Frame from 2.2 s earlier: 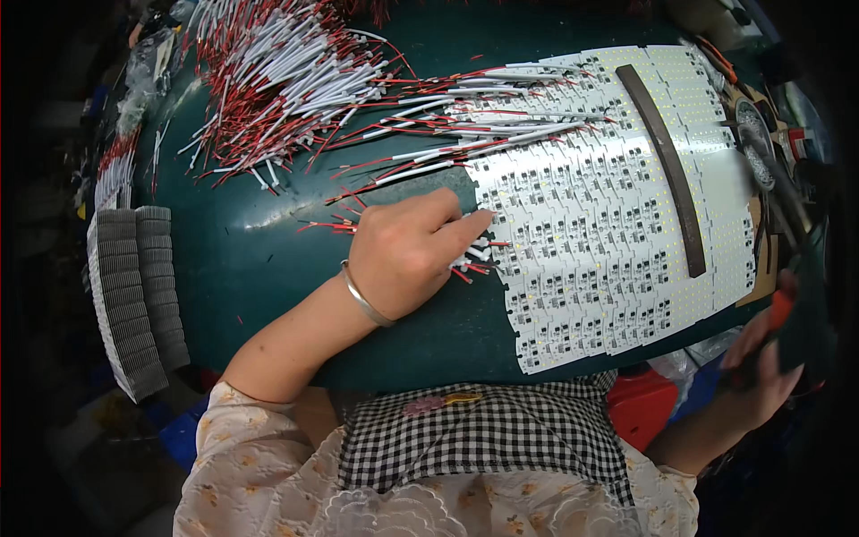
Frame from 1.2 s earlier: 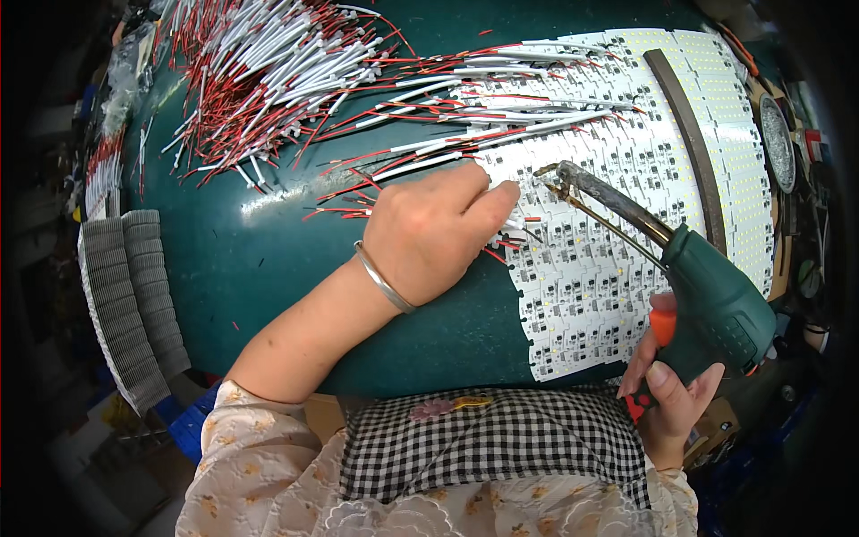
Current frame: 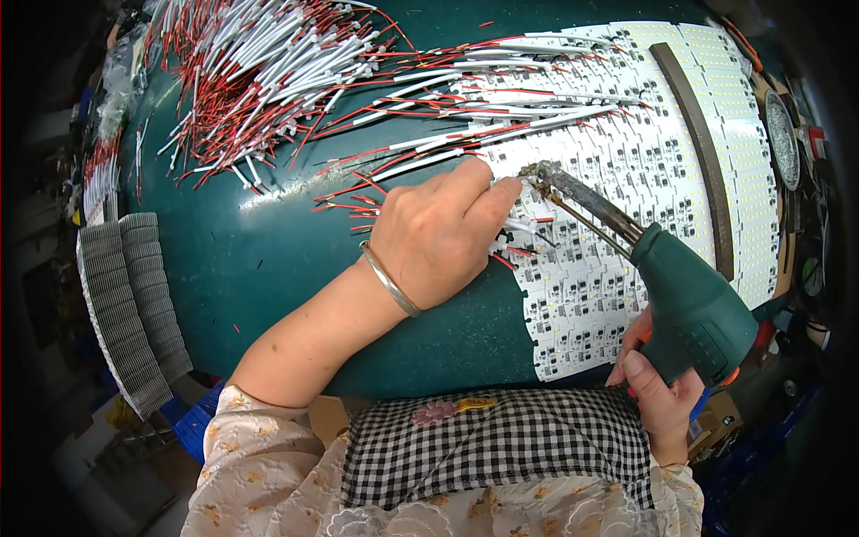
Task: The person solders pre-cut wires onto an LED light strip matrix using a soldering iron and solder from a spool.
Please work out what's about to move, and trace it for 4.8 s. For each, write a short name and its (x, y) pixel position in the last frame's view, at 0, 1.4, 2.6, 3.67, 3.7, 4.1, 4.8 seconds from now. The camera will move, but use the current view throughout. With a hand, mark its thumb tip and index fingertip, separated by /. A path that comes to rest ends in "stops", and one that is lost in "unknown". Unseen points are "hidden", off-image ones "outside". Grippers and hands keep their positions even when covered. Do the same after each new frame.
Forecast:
green soldering gun: (671, 271) (681, 294) (728, 286) (715, 267) (714, 266) (708, 266) (696, 264)
left hand: (479, 225)/(517, 184) (451, 204)/(510, 189) (465, 219)/(510, 196) (478, 194)/(533, 170) (480, 194)/(534, 170) (490, 203)/(530, 180) (484, 201)/(534, 179)
right hand: (623, 358)/(644, 304) (632, 377)/(650, 322) (676, 371)/(693, 308) (663, 363)/(692, 283) (661, 364)/(691, 283) (667, 354)/(680, 293) (648, 360)/(669, 297)

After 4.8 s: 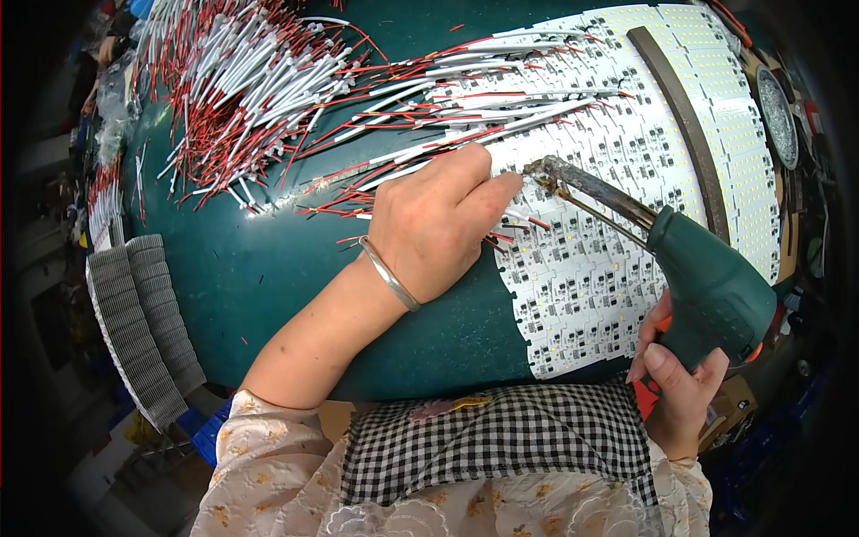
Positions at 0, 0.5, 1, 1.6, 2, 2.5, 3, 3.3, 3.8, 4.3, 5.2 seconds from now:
green soldering gun: (690, 255) (727, 256) (709, 282) (682, 283) (736, 274) (756, 262) (776, 278) (754, 274) (756, 264) (728, 261) (700, 254)
small bunch of red and white wires: (446, 222) (444, 222) (445, 220) (444, 224) (445, 228) (398, 171) (395, 227) (394, 201) (438, 212) (465, 222) (464, 222)
left hand: (469, 205)/(514, 181) (473, 207)/(516, 180) (472, 203)/(521, 183) (485, 210)/(519, 187) (486, 218)/(519, 191) (430, 158)/(451, 122) (416, 207)/(436, 198) (420, 190)/(422, 168) (463, 186)/(493, 166) (498, 203)/(539, 177) (498, 196)/(539, 175)
right hand: (643, 357)/(664, 290) (674, 347)/(688, 283) (663, 367)/(681, 302) (631, 375)/(657, 313) (672, 368)/(689, 301) (706, 354)/(718, 279) (718, 369)/(753, 295) (703, 370)/(734, 291) (709, 358)/(731, 280) (677, 359)/(707, 280) (659, 341)/(680, 283)

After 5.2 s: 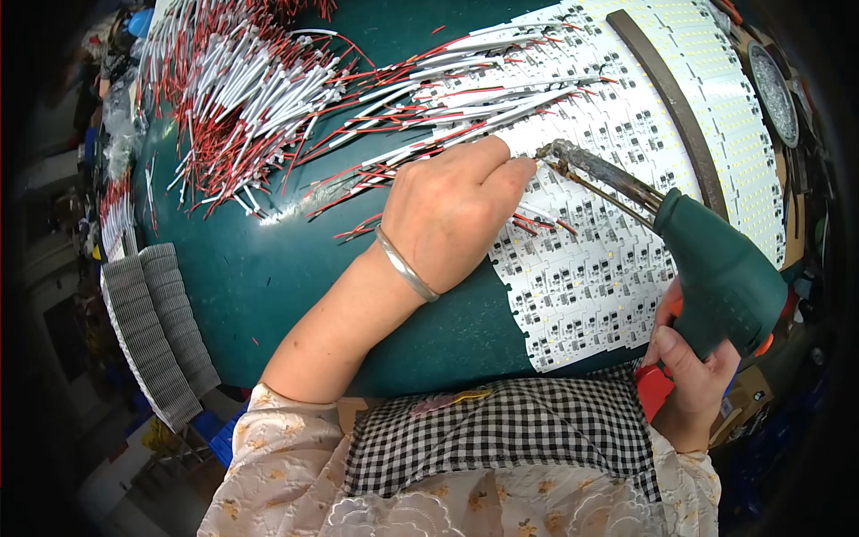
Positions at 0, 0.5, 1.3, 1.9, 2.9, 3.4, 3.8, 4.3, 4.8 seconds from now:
green soldering gun: (699, 239) (734, 239) (701, 261) (755, 251) (740, 247) (729, 246) (716, 240) (752, 235) (736, 259)
small bunch of red and white wires: (456, 217) (458, 218) (455, 211) (456, 213) (445, 212) (446, 213) (448, 210) (450, 211) (443, 204)
left hand: (490, 190)/(527, 167) (493, 188)/(528, 168) (489, 187)/(531, 172) (492, 193)/(530, 177) (488, 178)/(544, 148) (491, 185)/(543, 161) stops
right hand: (660, 331)/(681, 270) (692, 331)/(708, 261) (651, 361)/(673, 297) (699, 354)/(723, 276) (698, 346)/(716, 272) (687, 340)/(704, 272) (668, 339)/(695, 272) (701, 335)/(714, 261) (691, 350)/(714, 278)

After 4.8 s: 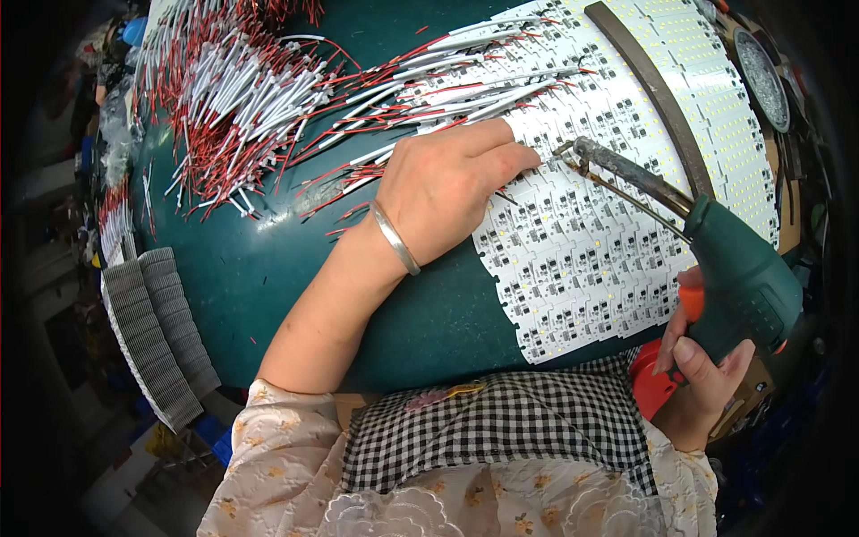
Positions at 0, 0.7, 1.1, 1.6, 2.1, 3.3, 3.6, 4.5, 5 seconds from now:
green soldering gun: (726, 246) (695, 254) (779, 246) (768, 234) (747, 238) (721, 234) (712, 234) (737, 256) (713, 255)
small bunch of red and white wires: (429, 200) (430, 201) (434, 203) (455, 185) (459, 198) stops
left hand: (472, 170)/(526, 157) (477, 177)/(530, 161) (486, 182)/(532, 163) (488, 141)/(524, 91) (496, 157)/(555, 119) (506, 166)/(547, 156) unknown
right hand: (682, 339)/(705, 266) (648, 352)/(670, 299) (724, 349)/(746, 270) (725, 330)/(736, 254) (706, 331)/(721, 259) (679, 330)/(696, 267) (669, 331)/(690, 271) (697, 343)/(713, 280) (667, 351)/(693, 286)

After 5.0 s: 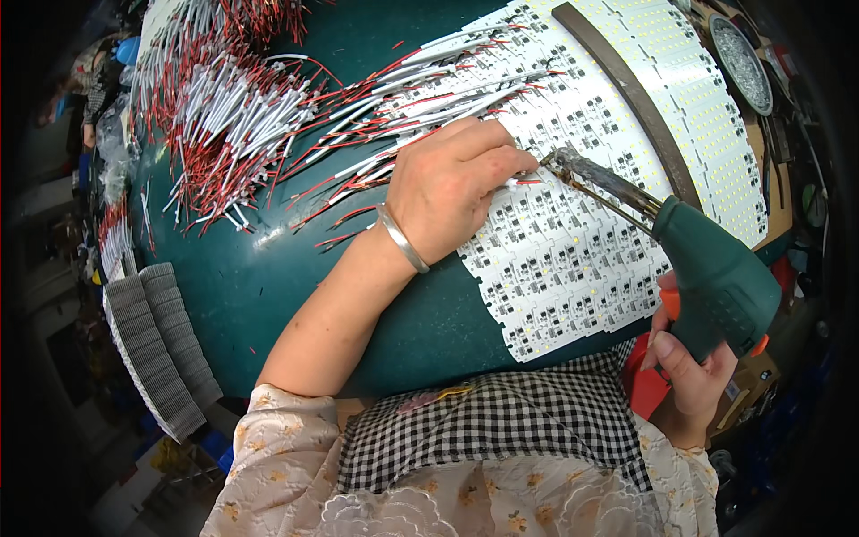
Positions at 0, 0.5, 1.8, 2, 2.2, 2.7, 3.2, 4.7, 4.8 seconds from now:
green soldering gun: (697, 243) (746, 238) (716, 213) (710, 211) (704, 210) (721, 213) (733, 232) (725, 215) (736, 226)
small bunch of red and white wires: (438, 207) (436, 210) (449, 196) stops
left hand: (481, 170)/(527, 163) (487, 178)/(529, 165) (496, 160)/(531, 146) stops
right hand: (656, 342)/(679, 276) (700, 332)/(716, 263) (683, 308)/(698, 240) (677, 307)/(693, 239) (664, 314)/(685, 245) (681, 308)/(695, 240) (688, 324)/(706, 255) (688, 303)/(697, 243) (685, 323)/(709, 245)

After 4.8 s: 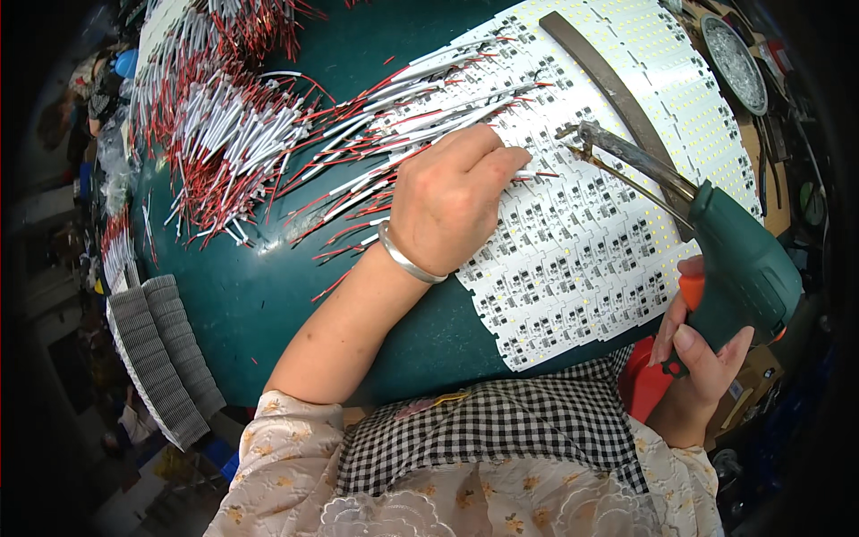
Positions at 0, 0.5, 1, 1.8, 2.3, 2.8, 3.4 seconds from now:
green soldering gun: (729, 231) (719, 246) (692, 249) (788, 252) (755, 228) (735, 228) (719, 224)
small bunch of red and white wires: (440, 205) (438, 202) (439, 204) (443, 209) (449, 180) (431, 206) (431, 208)
left hand: (486, 168)/(521, 157) (492, 167)/(519, 160) (484, 167)/(525, 160) (496, 177)/(529, 166) (512, 154)/(535, 124) (489, 160)/(532, 142) (489, 161)/(533, 147)
right hand: (677, 330)/(702, 251) (667, 342)/(691, 268) (649, 340)/(668, 280) (735, 338)/(753, 260) (701, 329)/(721, 250) (696, 317)/(704, 251) (669, 327)/(696, 246)

